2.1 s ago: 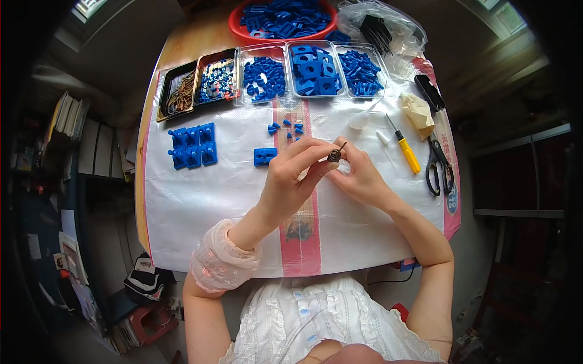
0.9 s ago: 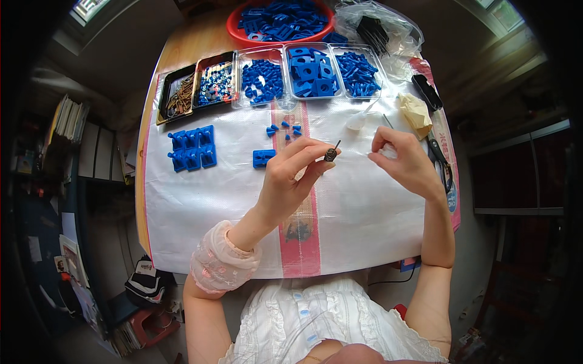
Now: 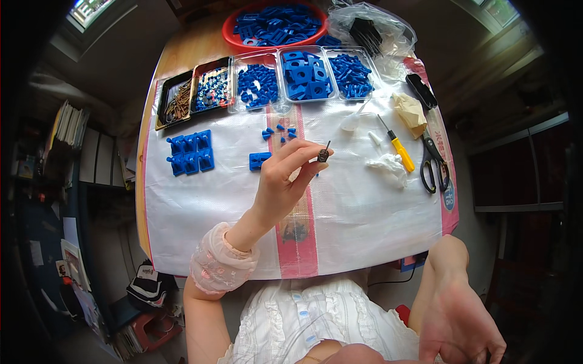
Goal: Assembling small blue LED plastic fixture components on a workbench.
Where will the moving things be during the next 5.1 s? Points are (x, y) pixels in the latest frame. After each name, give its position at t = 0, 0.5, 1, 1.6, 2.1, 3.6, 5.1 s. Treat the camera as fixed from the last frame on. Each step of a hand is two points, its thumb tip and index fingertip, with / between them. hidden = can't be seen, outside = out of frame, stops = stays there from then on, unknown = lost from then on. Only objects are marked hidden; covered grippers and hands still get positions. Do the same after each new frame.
right hand: outside outside outside outside outside outside (551, 254)/(512, 284)

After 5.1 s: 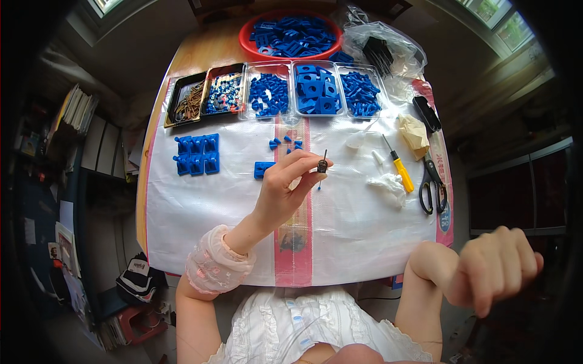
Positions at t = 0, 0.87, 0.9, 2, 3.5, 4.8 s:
black coiled antenna wire with blue tip: (322, 166) (317, 166) (318, 167) (317, 168) (338, 167) (384, 168)
left hand: (321, 175)/(325, 165) (318, 174)/(325, 162) (318, 174)/(325, 162) (317, 177)/(322, 166) (286, 146)/(314, 144) (323, 186)/(328, 184)
right hand: (539, 272)/(500, 300) (454, 321)/(415, 340) (455, 320)/(416, 338) (509, 195)/(485, 205) (328, 181)/(332, 178) (356, 176)/(357, 174)

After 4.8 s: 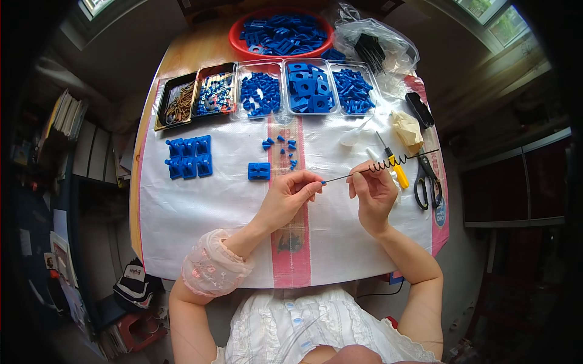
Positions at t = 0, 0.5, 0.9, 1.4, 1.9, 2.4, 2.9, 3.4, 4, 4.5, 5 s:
black coiled antenna wire with blue tip: (381, 166) (378, 155) (378, 180) (380, 179) (381, 181) (383, 176) (383, 174) (355, 167) (324, 199) (333, 196) (312, 120)
left hand: (320, 185)/(324, 183) (321, 186)/(324, 182) (318, 183)/(323, 184) (319, 184)/(324, 187) (319, 184)/(323, 187) (322, 184)/(326, 188) (325, 194)/(329, 194) (327, 207)/(332, 203) (300, 160)/(310, 165) (303, 163)/(311, 169) (276, 162)/(291, 166)
right hand: (353, 174)/(354, 172) (357, 165)/(357, 165) (344, 185)/(349, 182) (347, 184)/(353, 183) (347, 184)/(353, 183) (352, 182)/(357, 181) (352, 184)/(357, 184) (340, 192)/(345, 191) (331, 216)/(336, 220) (330, 192)/(325, 180) (303, 137)/(303, 124)

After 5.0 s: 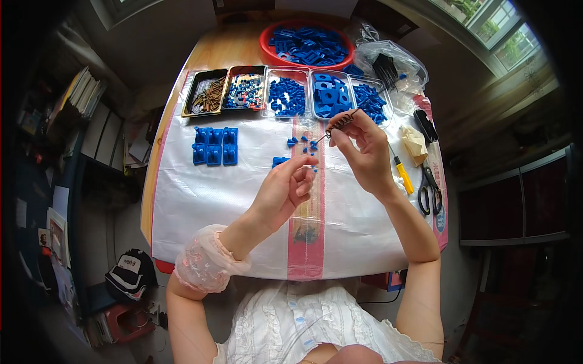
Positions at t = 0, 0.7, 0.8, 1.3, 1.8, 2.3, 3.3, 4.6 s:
black coiled antenna wire with blue tip: (340, 123) (298, 138) (300, 138) (295, 145) (295, 145) (296, 143) (291, 148) (291, 148)
left hand: (302, 158)/(315, 163) (288, 168)/(288, 161) stops
right hand: (330, 137)/(331, 125) (291, 151)/(294, 138) (292, 152)/(294, 139) (295, 158)/(292, 147) (294, 156)/(292, 145) (294, 154)/(290, 143) (290, 159)/(285, 149) (292, 159)/(295, 152)

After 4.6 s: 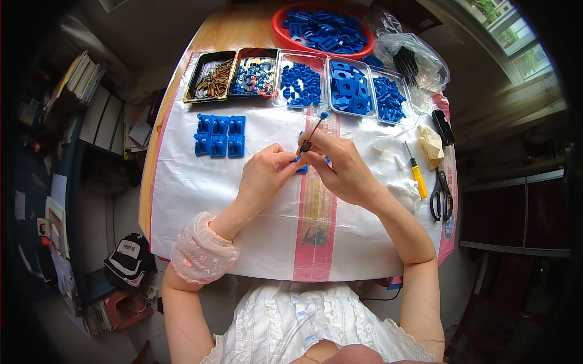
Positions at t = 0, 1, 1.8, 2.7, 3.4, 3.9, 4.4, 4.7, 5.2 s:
black coiled antenna wire with blue tip: (307, 145) (316, 135) (308, 141) (315, 134) (304, 145) (308, 143) (305, 145) (303, 143) (335, 123)
right hand: (307, 156)/(311, 149) (311, 149)/(315, 142) (308, 153)/(311, 146) (310, 150)/(314, 142) (305, 157)/(308, 149) (305, 157)/(309, 150) (305, 157)/(308, 150) (304, 156)/(308, 148) (323, 137)/(327, 129)

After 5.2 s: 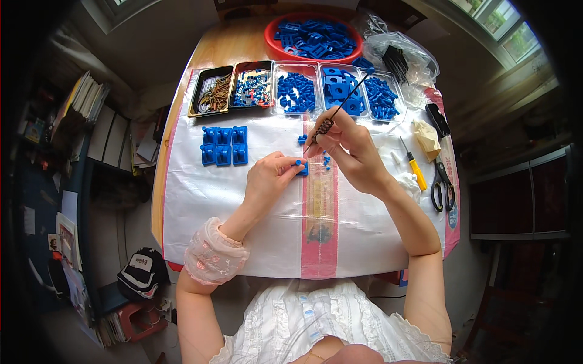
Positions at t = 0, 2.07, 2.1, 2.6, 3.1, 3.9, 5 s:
black coiled antenna wire with blue tip: (326, 125) (376, 181) (376, 181) (379, 168) (371, 171) (362, 172) (367, 176)
small blue plastic cone: (298, 163) (324, 189) (324, 190) (327, 190) (333, 192) stops
left hand: (300, 168)/(302, 161) (329, 194)/(328, 190) (329, 195)/(329, 190) (329, 197)/(333, 186) (326, 189)/(340, 196) (328, 188)/(343, 200) (333, 205)/(341, 196)
right hand: (316, 139)/(319, 131) (365, 188)/(366, 175) (365, 188)/(365, 175) (372, 172)/(370, 163) (362, 178)/(361, 169) (346, 188)/(349, 174) (346, 191)/(351, 178)

